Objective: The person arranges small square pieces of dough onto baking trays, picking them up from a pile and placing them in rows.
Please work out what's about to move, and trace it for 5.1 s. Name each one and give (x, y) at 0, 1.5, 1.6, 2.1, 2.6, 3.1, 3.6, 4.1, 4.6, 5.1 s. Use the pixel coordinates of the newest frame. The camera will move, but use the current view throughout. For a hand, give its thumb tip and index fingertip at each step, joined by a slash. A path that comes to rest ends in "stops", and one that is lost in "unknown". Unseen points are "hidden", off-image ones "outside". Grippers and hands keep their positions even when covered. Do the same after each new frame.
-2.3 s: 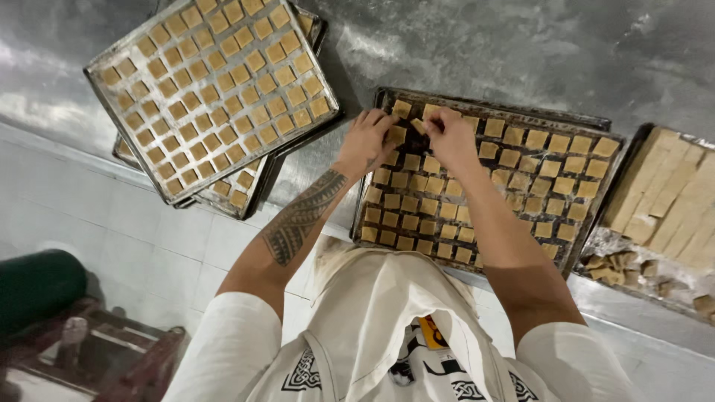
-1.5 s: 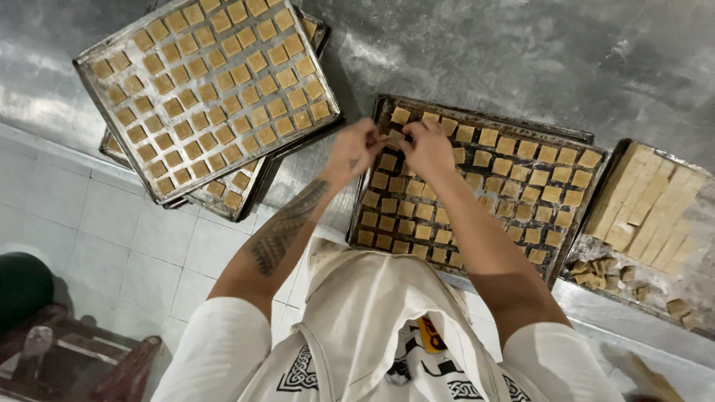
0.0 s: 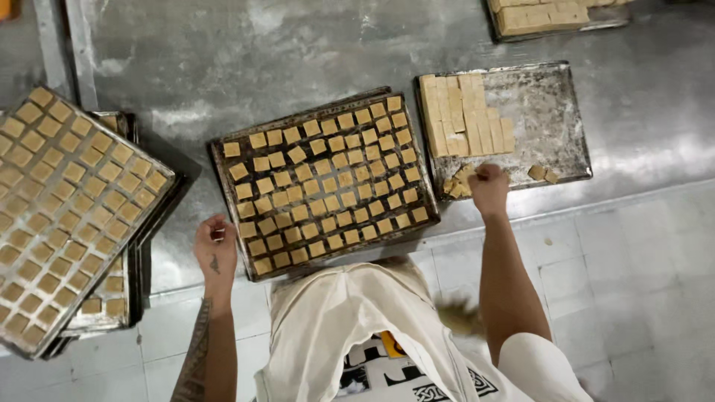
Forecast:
dark baking tray filled with dough squares: (326, 184) (299, 188) (295, 184) (289, 177) (223, 153) (26, 203) (12, 228) (35, 208) (97, 196) (97, 196)
left hand: (230, 225)/(222, 219) (205, 260)/(210, 251) (204, 260)/(208, 251) (218, 263)/(216, 241) (174, 267)/(166, 246) (104, 313)/(85, 307) (113, 310)/(93, 309) (140, 291)/(125, 288) (159, 283)/(152, 276) (263, 228)/(256, 222)
right hand: (469, 176)/(476, 170) (405, 208)/(411, 193) (412, 206)/(416, 191) (385, 227)/(376, 226) (350, 186)/(344, 180) (145, 143)/(143, 140) (104, 150)/(109, 153) (205, 166)/(202, 161) (353, 196)/(352, 189) (407, 219)/(405, 213)

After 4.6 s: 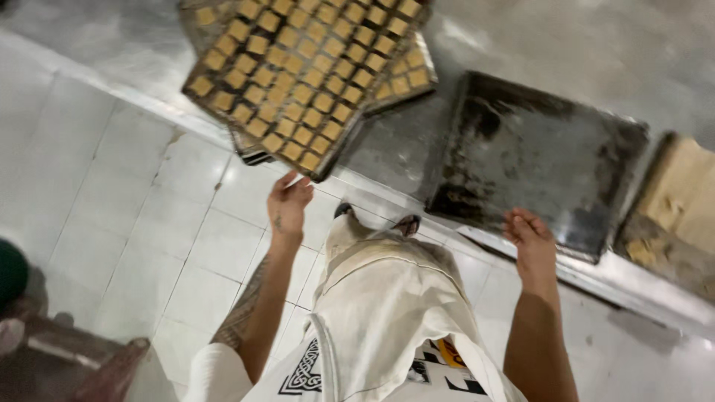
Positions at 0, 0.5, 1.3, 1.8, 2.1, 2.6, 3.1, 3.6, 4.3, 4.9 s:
stacked strip of dough: outside outside outside outside outside outside outside outside outside (714, 260)
dough square: hidden hidden hidden hidden hidden (557, 205) (586, 235) (586, 246) stops
dough square: hidden hidden hidden hidden hidden (533, 199) (544, 231) (552, 239) (564, 242) (564, 242)
left hand: (302, 183)/(296, 172) (413, 193)/(408, 183) (491, 212)/(485, 202) (464, 224)/(458, 214) (502, 233)/(491, 219) (525, 200)/(520, 202) (537, 235)/(529, 228) (551, 245)/(555, 227) (551, 229)/(549, 217) (542, 245)/(541, 230)
right hand: (518, 218)/(517, 210) (550, 271)/(547, 264) (678, 190)/(668, 178) (657, 187)/(655, 180) (609, 174)/(612, 167) (547, 205)/(547, 192) (579, 252)/(584, 238) (573, 253)/(582, 232) (698, 243)/(711, 231) (695, 253)/(697, 240)

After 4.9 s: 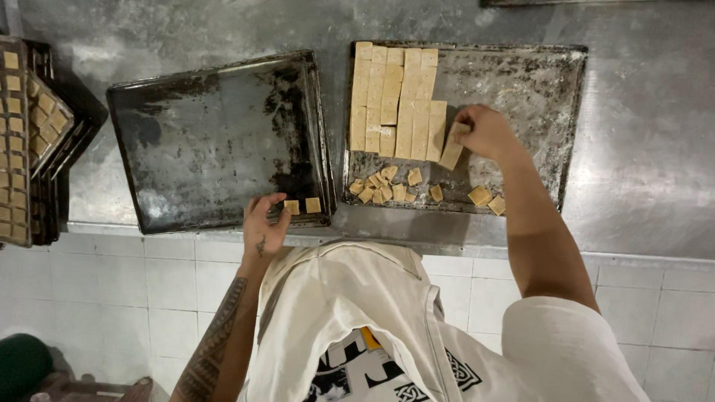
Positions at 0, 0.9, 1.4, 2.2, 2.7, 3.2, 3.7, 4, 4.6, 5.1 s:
stacked strip of dough: (455, 145) (471, 168) (479, 176) (255, 146) (254, 118) stops
dough square: hidden hidden hidden hidden hidden hidden hidden hidden (379, 141) (315, 162)
dough square: hidden hidden hidden hidden hidden (479, 185) (482, 191) (422, 184) (281, 168) (290, 173)
left hand: (285, 211)/(280, 197) (450, 180)/(451, 171) (455, 179)/(462, 167) (247, 146)/(237, 134) (234, 121)/(225, 108) (454, 180)/(471, 173) (473, 182)/(482, 173) (484, 174)/(483, 171) (279, 161)/(280, 161) (288, 172)/(289, 169)
right hand: (456, 139)/(459, 122) (481, 176)/(472, 153) (483, 191)/(479, 162) (270, 150)/(271, 129) (352, 121)/(356, 107) (501, 197)/(512, 189) (494, 192)/(498, 190) (499, 181)/(511, 186) (391, 138)/(391, 126) (340, 155)/(334, 142)

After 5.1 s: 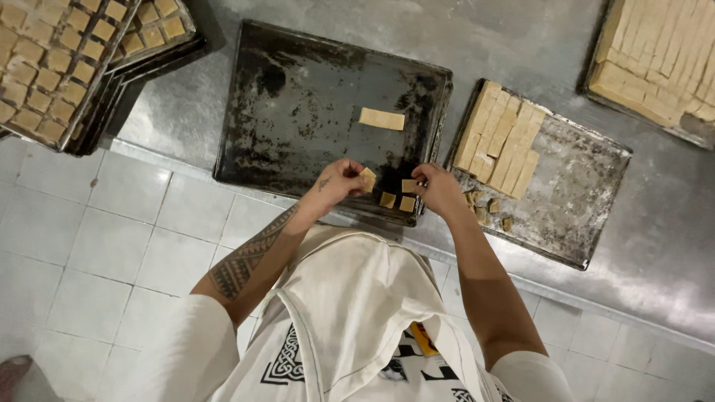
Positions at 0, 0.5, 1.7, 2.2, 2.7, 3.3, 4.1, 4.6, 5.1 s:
stacked strip of dough: (382, 118) (382, 118) (382, 118) (382, 118) (382, 118) (375, 110) (379, 108) (353, 116) (353, 116)
dough square: (366, 179) (379, 179) (374, 179) (372, 182) (384, 175) stops
dough square: hidden (383, 173) (395, 166) (395, 165) (404, 163) stops
dough square: hidden hidden hidden hidden hidden hidden hidden (333, 178) (330, 194)
dough square: hidden hidden hidden hidden hidden hidden hidden (329, 181) (325, 197)
left hand: (366, 177)/(363, 174) (379, 178)/(381, 172) (372, 184)/(374, 165) (365, 187)/(369, 173) (371, 208)/(372, 191) (363, 130)/(364, 114) (369, 110)/(370, 104) (332, 171)/(330, 168) (334, 191)/(334, 186)
right hand: (415, 188)/(415, 175) (390, 175)/(390, 169) (398, 163)/(399, 155) (397, 175)/(398, 159) (399, 212)/(404, 195) (392, 136)/(398, 122) (401, 106)/(404, 103) (359, 189)/(363, 183) (352, 205)/(353, 183)

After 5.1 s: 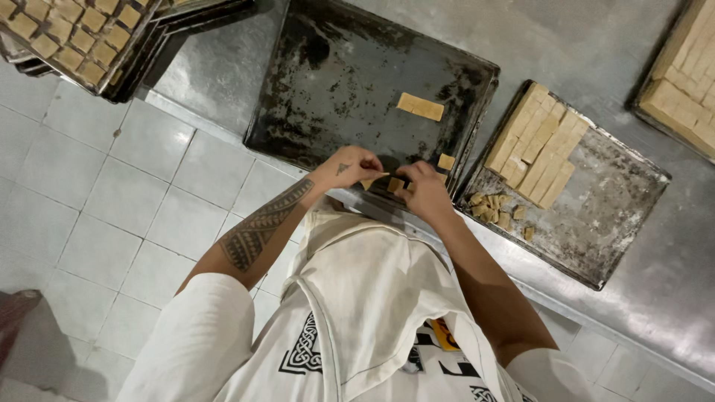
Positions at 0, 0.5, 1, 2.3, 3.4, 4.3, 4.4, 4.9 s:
stacked strip of dough: (420, 106) (420, 106) (420, 106) (449, 106) (434, 99) (432, 106) (430, 101) (436, 103)
dough square: (395, 185) hidden hidden (412, 180) stops
dough square: (373, 179) (390, 177) (403, 172) (394, 175) stops
dough square: (368, 181) (377, 173) (383, 169) (376, 169) stops
dough square: hidden hidden hidden hidden hidden hidden (422, 89) (380, 128)
left hand: (380, 176)/(378, 171) (380, 166)/(379, 156) (378, 178)/(385, 160) (422, 110)/(426, 105) (398, 162)/(406, 144) (425, 86)/(426, 89) (422, 78)/(424, 80) (383, 127)/(380, 118)
right hand: (396, 193)/(399, 170) (396, 181)/(400, 171) (402, 184)/(403, 164) (454, 123)/(456, 112) (420, 171)/(425, 149) (450, 113)/(453, 107) (450, 115)/(452, 107) (446, 125)/(453, 122)

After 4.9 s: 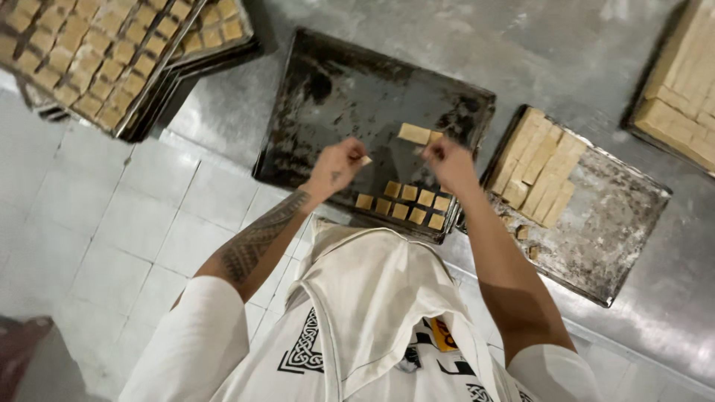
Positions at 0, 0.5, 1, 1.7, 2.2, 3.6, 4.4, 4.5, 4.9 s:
stacked strip of dough: (419, 135) (419, 135) (419, 135) (403, 133) (406, 135) (405, 134) (412, 132) stops
dough square: (363, 161) (364, 181) (369, 186) (363, 184) (363, 184) (363, 184) (363, 184) (363, 184) hidden
dough square: (430, 153) (415, 172) (425, 176) (421, 180) stops
left hand: (365, 160)/(361, 152) (363, 188)/(365, 174) (376, 191)/(379, 172) (391, 133)/(398, 121) (395, 133)/(393, 132) (386, 126)/(395, 122) (372, 171)/(377, 150) (372, 169)/(376, 149) (397, 166)/(398, 139)
right hand: (426, 152)/(433, 149) (422, 171)/(425, 167) (429, 174)/(432, 163) (413, 146)/(416, 129) (417, 137)/(418, 130) (414, 144)/(421, 125) (395, 175)/(400, 158) (403, 170)/(411, 155) (434, 164)/(442, 152)

